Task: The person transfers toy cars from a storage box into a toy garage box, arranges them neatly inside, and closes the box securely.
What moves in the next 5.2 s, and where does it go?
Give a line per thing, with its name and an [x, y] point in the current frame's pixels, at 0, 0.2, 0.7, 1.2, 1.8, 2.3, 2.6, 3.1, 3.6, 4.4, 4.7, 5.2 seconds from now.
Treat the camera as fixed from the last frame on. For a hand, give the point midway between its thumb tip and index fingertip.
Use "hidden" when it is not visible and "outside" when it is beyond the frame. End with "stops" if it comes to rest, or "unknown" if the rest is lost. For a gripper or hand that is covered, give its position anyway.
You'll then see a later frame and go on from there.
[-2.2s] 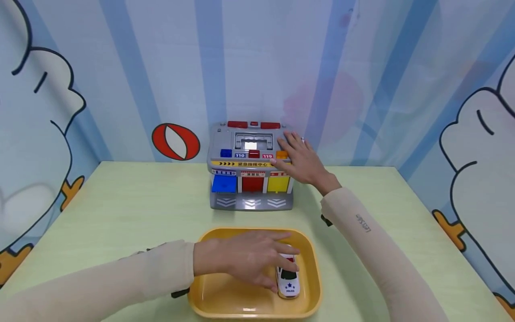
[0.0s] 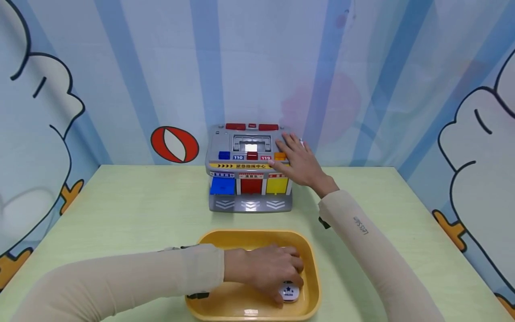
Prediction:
white toy police car: [289, 278] [287, 280] [281, 271] [279, 258] [263, 242] [228, 220] [207, 214] [194, 216] [203, 217] [227, 214] [231, 210] [231, 209]
left hand: [290, 288] [288, 289] [282, 280] [284, 270] [271, 253] [238, 228] [221, 221] [207, 219] [215, 222] [237, 219] [238, 216] [237, 214]

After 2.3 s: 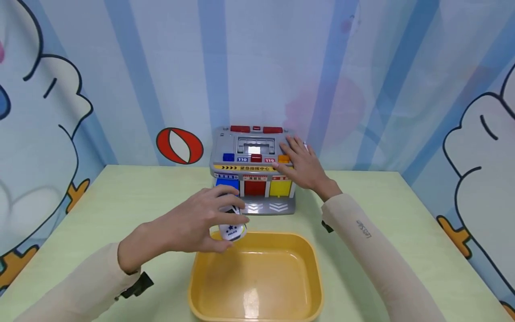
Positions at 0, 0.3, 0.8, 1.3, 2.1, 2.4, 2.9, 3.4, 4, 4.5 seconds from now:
white toy police car: [231, 221] [211, 215] [197, 217] [206, 218] [230, 216] [234, 212] [234, 211] [230, 203] stops
left hand: [241, 229] [224, 222] [211, 220] [218, 223] [239, 221] [241, 217] [240, 216] [235, 208] stops

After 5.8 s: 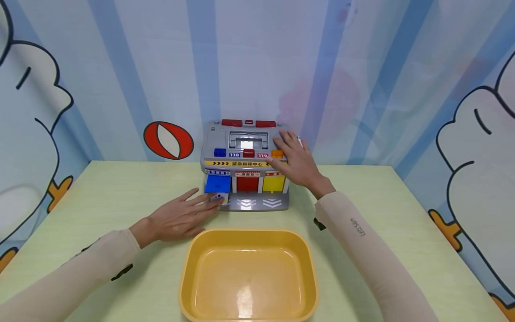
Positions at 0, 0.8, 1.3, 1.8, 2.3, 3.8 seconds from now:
left hand: [218, 215] [222, 206] [226, 201] [223, 202] [212, 198] [221, 208]

